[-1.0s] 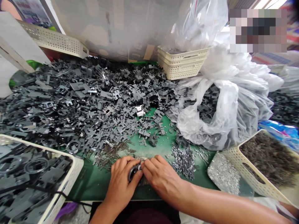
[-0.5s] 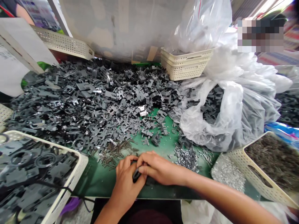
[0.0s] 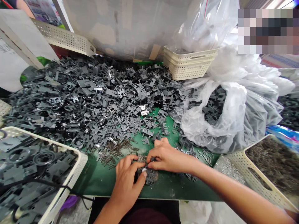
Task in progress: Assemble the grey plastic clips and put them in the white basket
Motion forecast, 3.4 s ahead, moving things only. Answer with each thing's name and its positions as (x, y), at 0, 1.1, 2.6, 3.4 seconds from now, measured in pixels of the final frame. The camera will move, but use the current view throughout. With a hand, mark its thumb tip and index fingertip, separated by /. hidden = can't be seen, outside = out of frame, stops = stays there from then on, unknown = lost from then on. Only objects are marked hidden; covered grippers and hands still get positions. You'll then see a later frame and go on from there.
grey plastic ring lever: (142, 166) (142, 164) (146, 161) (149, 162)
grey clip base plate: (150, 177) (150, 177) (150, 177) (157, 181)
grey clip cover plate: (157, 137) (157, 137) (157, 138) (154, 181)
left hand: (142, 171)/(146, 167) (143, 171)/(144, 168) (144, 175)/(143, 168) (145, 185)/(151, 175)
right hand: (147, 165)/(147, 163) (148, 164)/(149, 167) (162, 137)/(158, 135) (169, 190)/(164, 184)

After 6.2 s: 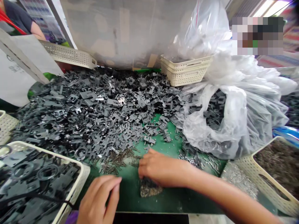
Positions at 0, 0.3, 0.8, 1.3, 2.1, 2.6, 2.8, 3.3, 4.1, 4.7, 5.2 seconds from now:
grey clip base plate: (148, 182) (148, 194) (153, 189) (153, 189) (153, 189) (153, 189) (153, 189) (153, 189) (153, 189) (150, 186) (150, 182)
small grey plastic slider: hidden hidden (144, 152) (138, 165) (147, 173) (147, 173) (151, 176) (158, 171) (155, 176) (153, 183) (152, 179)
right hand: (144, 172)/(142, 178) (148, 191)/(141, 187) (169, 178)/(164, 177) (176, 165)/(178, 167) (154, 178)/(154, 179) (150, 179)/(152, 174) (156, 178)/(158, 184) (162, 171)/(163, 177) (159, 177)/(162, 185) (158, 184)/(161, 192) (158, 183)/(159, 182)

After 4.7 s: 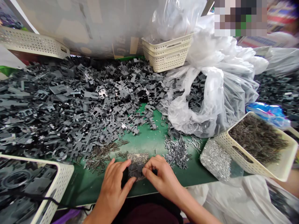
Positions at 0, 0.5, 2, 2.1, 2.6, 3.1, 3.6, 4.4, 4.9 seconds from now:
grey plastic ring lever: hidden hidden (130, 168) (130, 171) (129, 173) (132, 165) (133, 162) stops
left hand: (131, 176)/(131, 162) (132, 176)/(139, 170) (134, 174)/(130, 164) (135, 176)/(131, 162) (134, 174)/(132, 163) (133, 171)/(135, 164) stops
right hand: (144, 169)/(147, 175) (144, 168)/(145, 167) (138, 168)/(133, 164) (139, 172)/(135, 166) (142, 177)/(134, 169) (133, 161)/(132, 161) (138, 166)/(141, 166) (135, 164)/(140, 163) (135, 163)/(140, 164)

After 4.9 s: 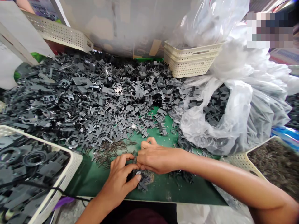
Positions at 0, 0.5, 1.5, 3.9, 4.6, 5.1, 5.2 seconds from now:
grey plastic ring lever: (136, 165) (139, 158) (140, 158) hidden hidden hidden hidden
grey clip cover plate: (164, 131) (163, 128) (142, 176) hidden hidden hidden hidden
grey clip base plate: hidden hidden hidden (154, 135) (143, 175) stops
left hand: (138, 174)/(140, 169) (136, 169)/(134, 163) (141, 181)/(141, 170) unknown
right hand: (141, 167)/(146, 169) (163, 133)/(163, 131) (150, 178)/(147, 163) (157, 140)/(157, 140) (163, 180)/(163, 183) (175, 166)/(173, 169) (172, 163)/(173, 168)

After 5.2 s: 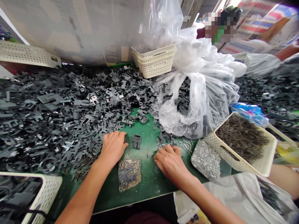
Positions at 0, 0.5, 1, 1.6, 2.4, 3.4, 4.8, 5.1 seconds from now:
small grey plastic slider: hidden (117, 156) (122, 168) (126, 174) (131, 166) (117, 150) (129, 169) (130, 168)
left hand: (125, 142)/(127, 137) (117, 156)/(112, 157) (119, 169)/(117, 168) (118, 176)/(120, 174) (115, 158)/(117, 158) (108, 163)/(110, 160) (121, 183)/(128, 174) (122, 180)/(130, 174)
right hand: (156, 158)/(158, 162) (151, 161)/(151, 158) (126, 173)/(128, 176) (128, 174)/(133, 179) (134, 165)/(138, 171) (120, 152)/(120, 154) (134, 172)/(137, 176) (137, 166)/(137, 167)

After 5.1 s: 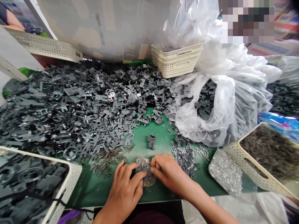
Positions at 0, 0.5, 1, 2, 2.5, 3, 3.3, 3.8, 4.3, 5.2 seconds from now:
grey clip base plate: (143, 170) (143, 177) stops
grey plastic ring lever: hidden hidden hidden (130, 181) (144, 221) (130, 191) (133, 174) (135, 171) (136, 172) (140, 168)
left hand: (138, 179)/(146, 174) (137, 181)/(139, 168) (135, 180)/(138, 170) (126, 164)/(129, 164) unknown
right hand: (153, 168)/(153, 168) (89, 146)/(86, 145) (61, 143)/(47, 144) (132, 170)/(128, 163) outside/(144, 217) (148, 201)/(145, 190) (146, 178)/(144, 173) (146, 174)/(143, 169) (142, 174)/(138, 169) (145, 167)/(151, 169)

